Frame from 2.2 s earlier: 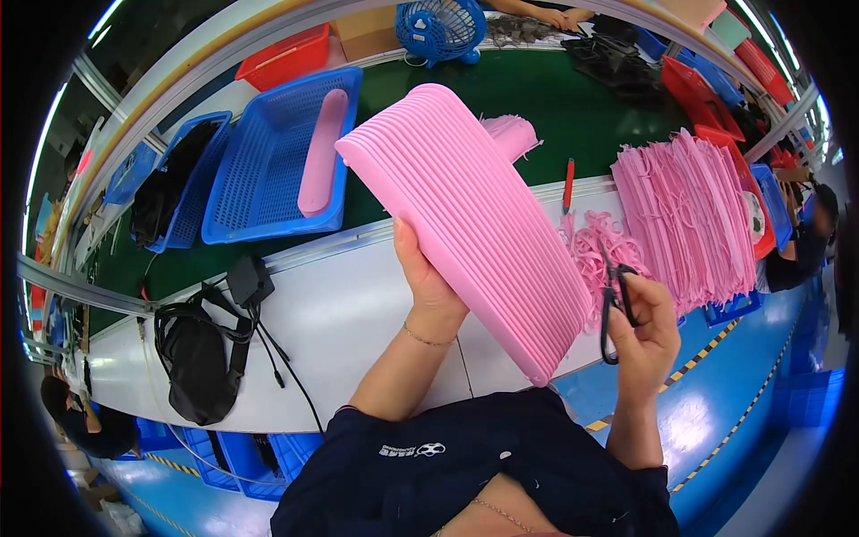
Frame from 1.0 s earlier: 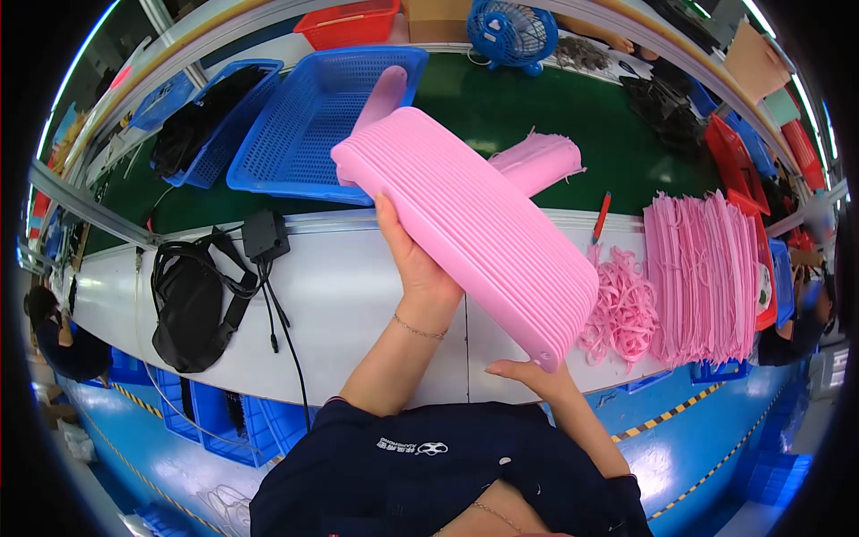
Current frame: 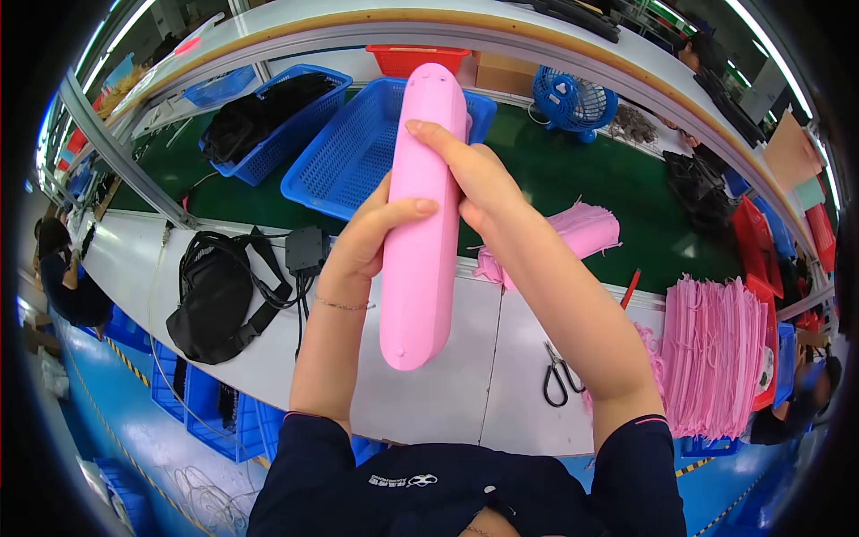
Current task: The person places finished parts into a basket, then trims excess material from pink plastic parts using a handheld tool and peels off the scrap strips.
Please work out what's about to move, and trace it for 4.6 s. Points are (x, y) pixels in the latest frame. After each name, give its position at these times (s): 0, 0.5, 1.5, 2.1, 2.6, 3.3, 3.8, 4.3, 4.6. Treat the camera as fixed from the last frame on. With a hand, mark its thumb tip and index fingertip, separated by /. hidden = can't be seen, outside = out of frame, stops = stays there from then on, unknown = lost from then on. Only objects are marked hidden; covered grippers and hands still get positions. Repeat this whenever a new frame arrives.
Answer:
stack of pink plastic parts: (423, 222) (369, 135) (411, 167) (438, 166) stops
red-handled trimming knife: (629, 291) (629, 291) (629, 291) (629, 291) (629, 294) (685, 396) (666, 403) (665, 402) (639, 422)
long pink plastic part: hidden hidden hidden (596, 242) (605, 251) (597, 362) (591, 373) (584, 372) (576, 373)
left hand: (431, 202)/(430, 168) (376, 94)/(384, 104) (437, 142)/(431, 156) (582, 263)/(586, 241) (577, 262)/(589, 246) (597, 378)/(606, 347) (586, 391)/(602, 360) (579, 389)/(596, 358) (574, 388)/(590, 359)
right hand: (419, 122)/(416, 149) (440, 203)/(460, 193) (440, 208)/(451, 205) (666, 415)/(665, 414) (623, 314)/(633, 313) (678, 373)/(684, 362) (667, 369)/(676, 355) (662, 367)/(669, 354) (653, 369)/(659, 352)

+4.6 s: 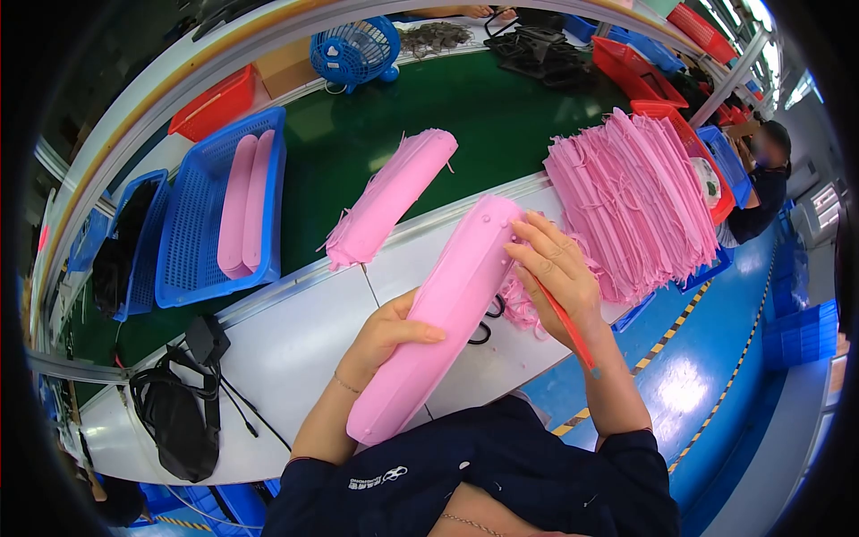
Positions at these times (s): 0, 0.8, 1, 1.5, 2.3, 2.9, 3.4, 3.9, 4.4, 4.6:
red-handled trimming knife: (564, 320) (582, 274) (569, 271) (560, 287) (566, 277) (577, 261) (576, 309) (510, 309) (672, 308) (618, 309)
long pink plastic part: (438, 317) (438, 321) (442, 324) (440, 328) (455, 314) (453, 304) (463, 297) (380, 263) (233, 292) (264, 274)
left hand: (441, 335)/(455, 291) (452, 335)/(462, 299) (460, 337)/(468, 305) (462, 343)/(469, 308) (470, 315)/(472, 285) (453, 327)/(438, 259) (466, 331)/(449, 275) (413, 305)/(369, 227) (169, 284)/(177, 232) (206, 258)/(218, 207)
right hand: (524, 266)/(514, 245) (534, 254)/(525, 240) (518, 252)/(511, 237) (513, 255)/(510, 237) (542, 250)/(527, 239) (537, 239)/(525, 226) (534, 257)/(532, 240) (473, 320)/(463, 317) (650, 294)/(652, 286) (585, 290)/(583, 281)

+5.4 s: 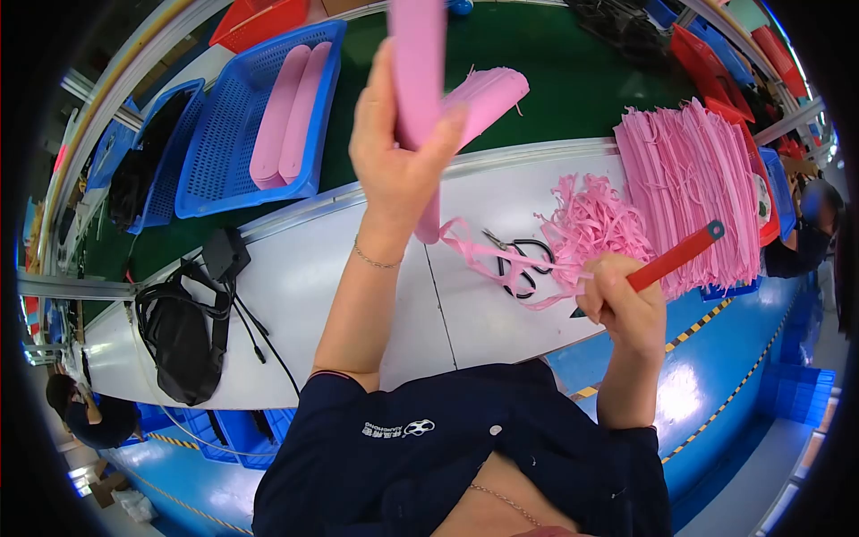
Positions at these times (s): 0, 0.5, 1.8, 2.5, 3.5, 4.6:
red-handled trimming knife: (658, 268) (737, 210) (577, 228) (662, 260) (614, 305) (638, 260)
long pink plastic part: (419, 101) (426, 193) (338, 267) stops
long pink plastic part: hidden hidden (456, 125) (524, 258) (491, 279) (498, 284)
pink scrap strip: (510, 264) (657, 227) hidden hidden hidden hidden
left hand: (456, 111)/(393, 49) (468, 174)/(434, 133) (476, 115)/(475, 104) (526, 274)/(540, 223) (503, 273)/(532, 242) (516, 298)/(531, 257)
right hand: (592, 275)/(588, 316) (715, 191)/(702, 198) (555, 238)/(547, 244) (629, 221)/(634, 204) (606, 249)/(598, 223) (590, 225)/(590, 210)

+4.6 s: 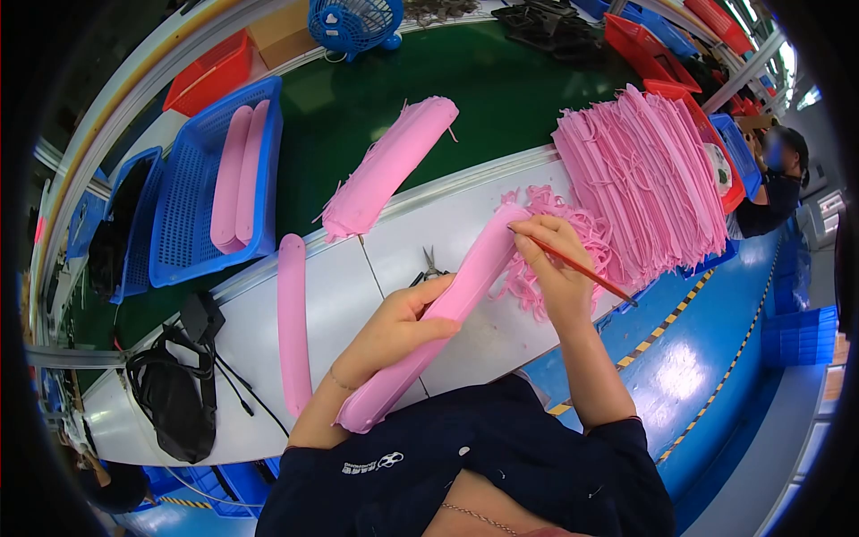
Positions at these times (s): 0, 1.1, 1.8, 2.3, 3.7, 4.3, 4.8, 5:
black scissors: (431, 270) (431, 270) (431, 270) (431, 270) (431, 270) (431, 270) (431, 270) (414, 294)
red-handled trimming knife: (577, 266) (601, 237) (619, 257) (568, 300) (668, 190) (563, 243) (529, 254) (432, 280)
long pink plastic part: (440, 315) (458, 301) (479, 285) (279, 256) (287, 264) (283, 328) stops
long pink plastic part: hidden hidden hidden hidden hidden (377, 172) (389, 161) (408, 130)
pink scrap strip: hidden hidden hidden (420, 297) (582, 224) hidden hidden hidden
left hand: (458, 326)/(470, 283) (458, 324)/(466, 277) (473, 314)/(464, 259) (336, 251)/(293, 182) (320, 269)/(278, 238) (353, 213)/(340, 200) (397, 170)/(385, 153) (403, 162)/(388, 147)
right hand: (522, 242)/(519, 227) (565, 222)/(549, 203) (561, 228)/(558, 212) (531, 301)/(526, 294) (649, 188)/(629, 192) (553, 228)/(528, 232) (499, 272)/(499, 279) (443, 305)/(460, 300)

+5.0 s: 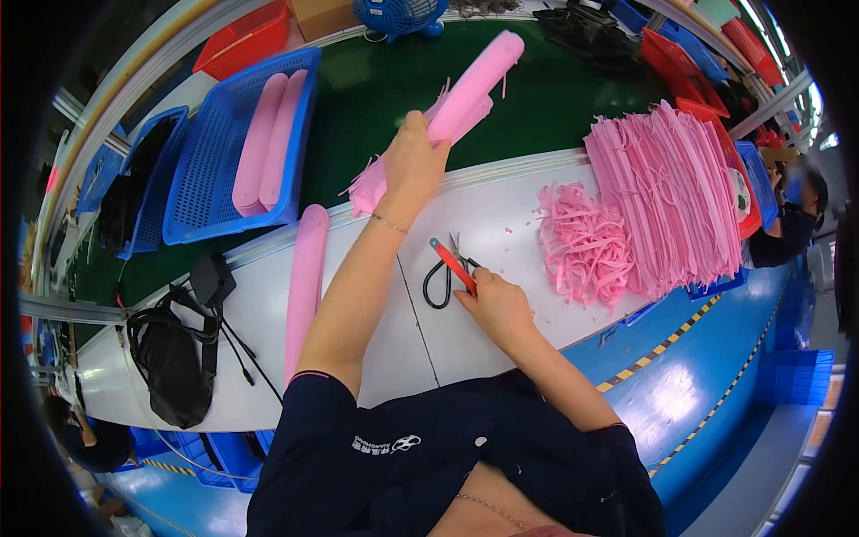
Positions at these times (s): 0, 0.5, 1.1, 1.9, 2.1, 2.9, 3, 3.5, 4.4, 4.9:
black scissors: (450, 273) (524, 176) (547, 168) stops
red-handled trimming knife: (455, 266) (570, 164) (620, 232) (604, 256) (561, 299) (606, 250) (605, 249) (597, 264) (630, 252) (621, 250)
long pink plastic part: (450, 114) (402, 188) (459, 275) (457, 286) (454, 294) (463, 296) (462, 296) (464, 300) (469, 311) (473, 287)
left hand: (440, 145)/(427, 128) (389, 199)/(387, 159) (468, 274)/(476, 232) (463, 288)/(475, 240) (462, 290)/(478, 247) (479, 302)/(489, 257) (480, 304)/(488, 258) (478, 311)/(489, 265) (486, 306)/(496, 265) (483, 290)/(489, 251)
right hand: (464, 291)/(481, 289) (536, 189)/(542, 199) (577, 206)/(569, 191) (559, 226)/(560, 205) (548, 239)/(547, 219) (558, 224)/(551, 206) (555, 224)/(548, 206) (547, 229)/(545, 215) (610, 211)/(616, 192) (594, 217)/(581, 201)

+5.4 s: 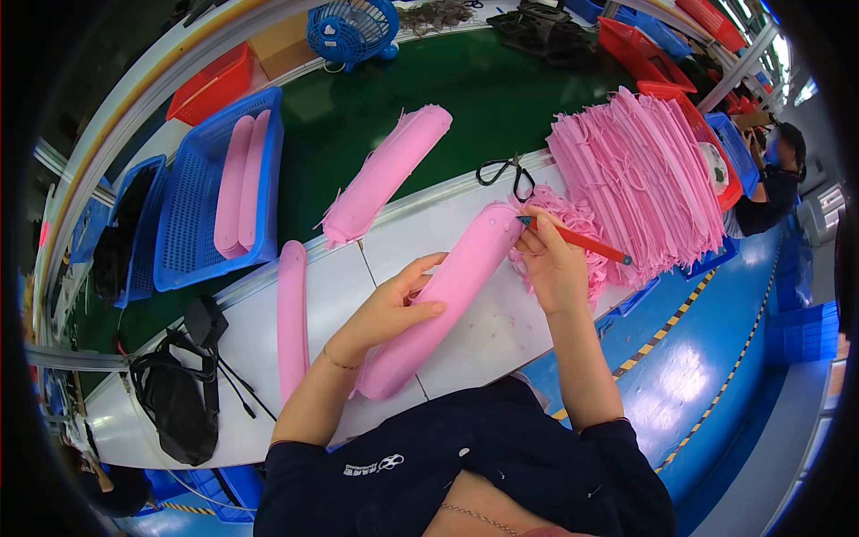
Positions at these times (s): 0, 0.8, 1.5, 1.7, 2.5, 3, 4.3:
red-handled trimming knife: (577, 239) (608, 258) (608, 279) (607, 283) (592, 247) (584, 228) (504, 272)
long pink plastic part: (443, 299) (468, 286) (464, 288) (463, 289) (248, 262) (419, 268) (272, 247)
pink scrap strip: hidden hidden hidden hidden hidden (479, 209) (418, 300)
left hand: (444, 309)/(449, 268) (472, 314)/(459, 260) (472, 316)/(452, 257) (471, 317)/(450, 259) (214, 233)/(236, 182) (421, 278)/(444, 252) (206, 227)/(218, 180)
right hand: (548, 220)/(531, 207) (557, 225)/(550, 210) (558, 248)/(541, 227) (555, 251)/(543, 228) (646, 298)/(647, 290) (526, 212)/(509, 192) (442, 297)/(436, 272)

